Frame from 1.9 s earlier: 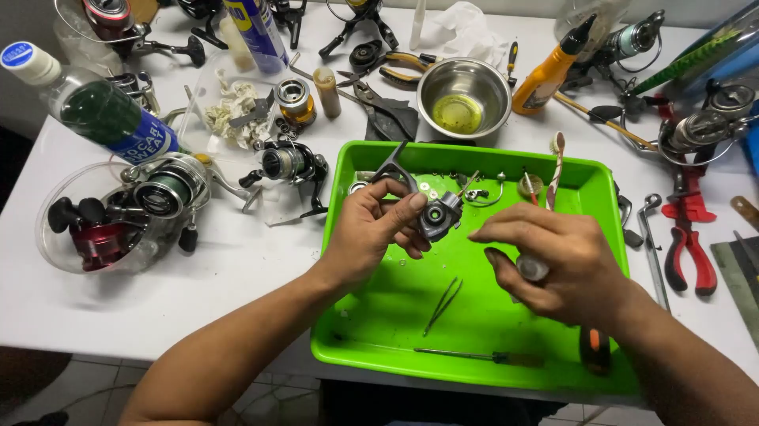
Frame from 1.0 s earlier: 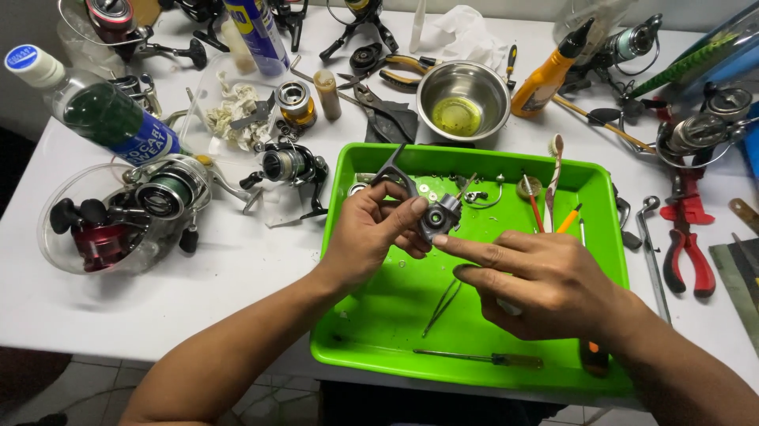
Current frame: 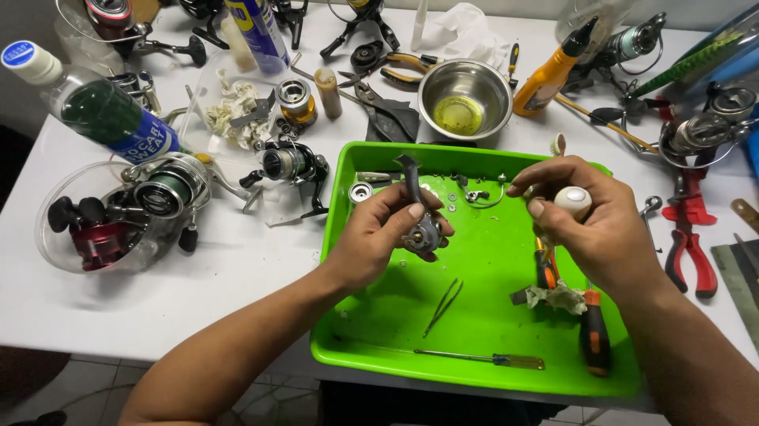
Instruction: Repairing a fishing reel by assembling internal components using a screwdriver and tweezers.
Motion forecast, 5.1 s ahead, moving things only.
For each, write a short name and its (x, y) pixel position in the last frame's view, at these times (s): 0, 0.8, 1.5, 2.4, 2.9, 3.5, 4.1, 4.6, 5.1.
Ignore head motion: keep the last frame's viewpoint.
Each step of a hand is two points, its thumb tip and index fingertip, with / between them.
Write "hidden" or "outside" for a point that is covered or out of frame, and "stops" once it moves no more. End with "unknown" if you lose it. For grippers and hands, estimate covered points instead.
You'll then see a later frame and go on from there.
grey fishing reel body: (420, 227) (435, 247) (446, 248) (430, 231) (427, 228) (422, 231) (421, 235) (433, 235) (443, 224)
yellow-handled screwdriver with orange shaft: (560, 225) (550, 232) (543, 236) (571, 231) (572, 236) (548, 241) stops
left hand: (421, 210)/(437, 204) (440, 232)/(441, 221) (441, 243)/(472, 227) (410, 229)/(438, 215) (405, 218)/(436, 213) (395, 226)/(439, 217) (393, 228)/(446, 225) (413, 220)/(459, 208) (438, 249)/(455, 210)
right hand: (530, 204)/(519, 187) (514, 220)/(496, 196) (498, 212)/(504, 207) (555, 190)/(528, 192) (565, 191)/(529, 196) (575, 192)/(530, 194) (568, 194)/(526, 196) (528, 198)/(510, 206) (509, 213)/(508, 200)

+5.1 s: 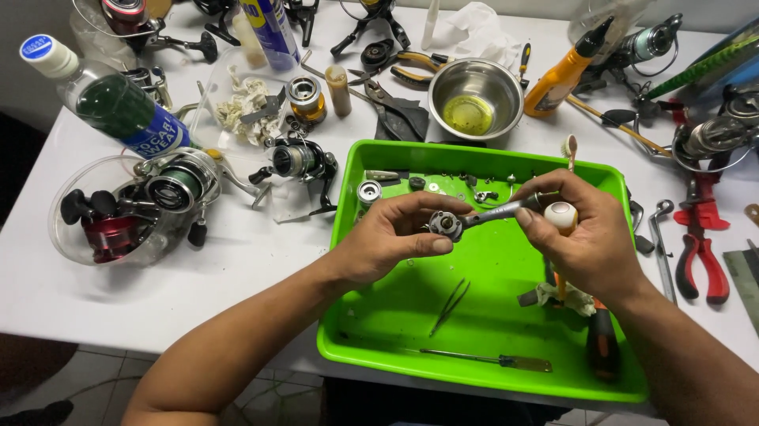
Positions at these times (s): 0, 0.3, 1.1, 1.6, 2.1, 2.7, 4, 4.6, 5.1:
grey fishing reel body: (453, 224) (453, 225) (444, 220) (423, 206) (414, 213) (411, 202) (399, 201) (399, 205) (398, 208)
yellow-handled screwdriver with orange shaft: (560, 239) (560, 239) (560, 234) (545, 215) (540, 213) (534, 205) (496, 226) stops
left hand: (448, 249)/(465, 210) (450, 253)/(466, 213) (440, 231)/(447, 210) (404, 194)/(420, 189) (404, 195)/(427, 194) (393, 175)/(437, 166) (426, 212)/(422, 163) (419, 219)/(421, 174) (414, 223)/(424, 179)
right hand: (520, 214)/(518, 201) (518, 213)/(518, 200) (527, 199)/(536, 174) (594, 163)/(577, 171) (580, 197)/(582, 192) (565, 192)/(570, 193) (495, 247)/(485, 219) (489, 247)/(482, 212) (486, 248)/(480, 211)

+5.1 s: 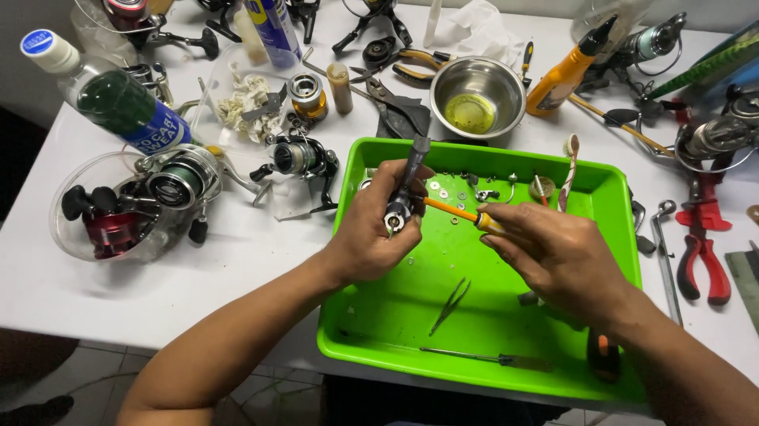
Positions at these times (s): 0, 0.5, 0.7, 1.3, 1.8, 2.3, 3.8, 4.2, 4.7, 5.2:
grey fishing reel body: (400, 206) (404, 198) (394, 189) (404, 201) (411, 202) (405, 193) (401, 207) (406, 207) (408, 207) (397, 207)
yellow-handled screwdriver with orange shaft: (493, 224) (499, 214) (509, 208) (488, 240) (489, 252) (481, 242) (492, 250) (486, 252) (484, 253) (502, 239)
left hand: (415, 221)/(426, 176) (424, 213)/(432, 174) (388, 166)/(417, 156) (394, 171)/(436, 171) (432, 220)/(439, 166) (428, 207)/(432, 160) (382, 191)/(413, 220) (395, 191)/(412, 224) (401, 181)/(411, 222) (370, 204)/(411, 221)
right hand: (487, 247)/(482, 210) (501, 214)/(493, 196) (515, 226)/(520, 195) (497, 262)/(489, 234) (497, 266)/(477, 255) (482, 263)/(466, 224) (509, 268)/(494, 252) (503, 266)/(484, 250) (495, 255)/(467, 258) (508, 264)/(500, 229)

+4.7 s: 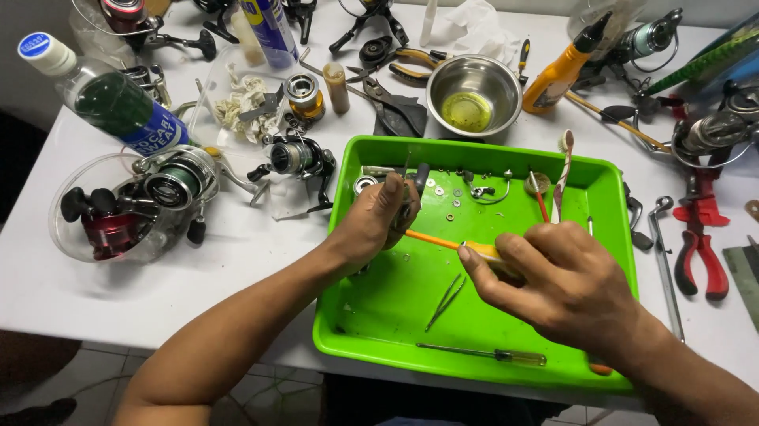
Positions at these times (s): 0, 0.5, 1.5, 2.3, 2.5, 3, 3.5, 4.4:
grey fishing reel body: (404, 206) (392, 206) (402, 204) (399, 202) (399, 202) (396, 202) (394, 197) (364, 181)
yellow-handled screwdriver with orange shaft: (480, 251) (496, 237) (500, 236) (498, 228) (498, 232) (494, 226) (488, 220) (469, 218)
left hand: (396, 180)/(407, 221) (364, 203)/(408, 220) (425, 231)/(411, 221) (426, 224)/(410, 215) (433, 224)/(410, 214) (377, 185)/(410, 211) (371, 174)/(406, 204) (356, 150)/(377, 181)
right hand: (491, 253)/(463, 256) (504, 262)/(496, 226) (500, 246)/(495, 223) (513, 240)/(522, 188) (559, 211)/(524, 199) (549, 222)/(545, 196) (532, 237)/(547, 194) (499, 234)/(478, 207)

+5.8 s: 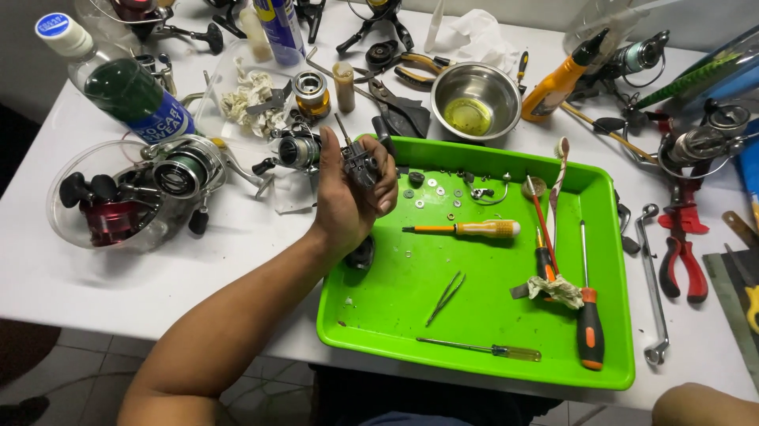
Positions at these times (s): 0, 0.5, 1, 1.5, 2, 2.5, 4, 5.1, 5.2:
grey fishing reel body: (363, 167) (360, 168) (359, 169) (361, 170) (363, 171) (364, 170) (377, 183) (424, 224) (419, 212)
yellow-handled screwdriver with orange shaft: (467, 228) (469, 213) (479, 220) (498, 261) (498, 266) (490, 269) stops
tiny metal washer: (408, 253) (408, 253) (408, 253) (408, 255) (409, 256) (429, 226) hidden hidden hidden
left hand: (316, 133)/(381, 164) (319, 136)/(377, 170) (314, 137)/(381, 169) (315, 136)/(382, 170) (319, 137)/(383, 171) (319, 136)/(383, 170) (335, 148)/(397, 189) (451, 239)/(453, 220) (447, 225)/(448, 205)

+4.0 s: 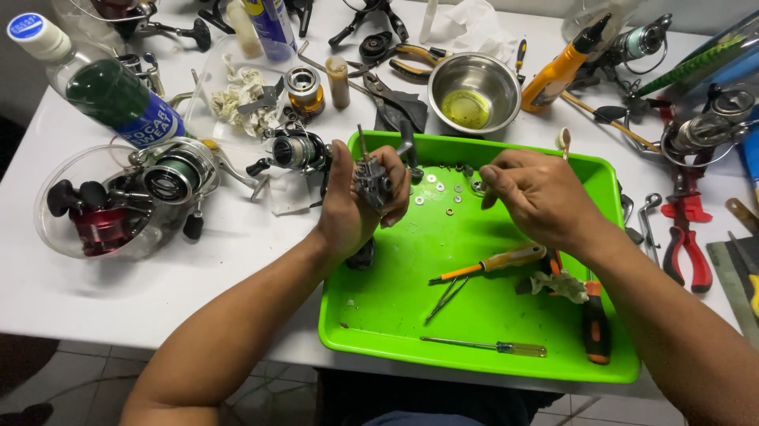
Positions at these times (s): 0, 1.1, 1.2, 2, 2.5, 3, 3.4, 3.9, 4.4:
grey fishing reel body: (375, 183) (425, 223) (419, 211) (382, 173) (385, 177) (394, 187) (407, 200) stops
yellow-handled screwdriver with orange shaft: (492, 264) (492, 264) (492, 264) (499, 266) (498, 266) (509, 223) (498, 230) (495, 230) (506, 220)
left hand: (330, 148)/(395, 188) (453, 238)/(454, 219) (448, 224)/(449, 203) (404, 164)/(411, 163) (373, 145)/(404, 169) (382, 157)/(414, 184) (394, 172)/(434, 201) (397, 177)/(435, 206) (448, 236)/(441, 194)
right hand: (486, 170)/(485, 203) (513, 191)/(499, 164) (516, 188)/(504, 165) (503, 260)/(504, 235) (512, 277)/(518, 259) (530, 231)/(518, 228) (518, 230)/(499, 231) (517, 230)/(498, 235) (519, 236)/(519, 207)

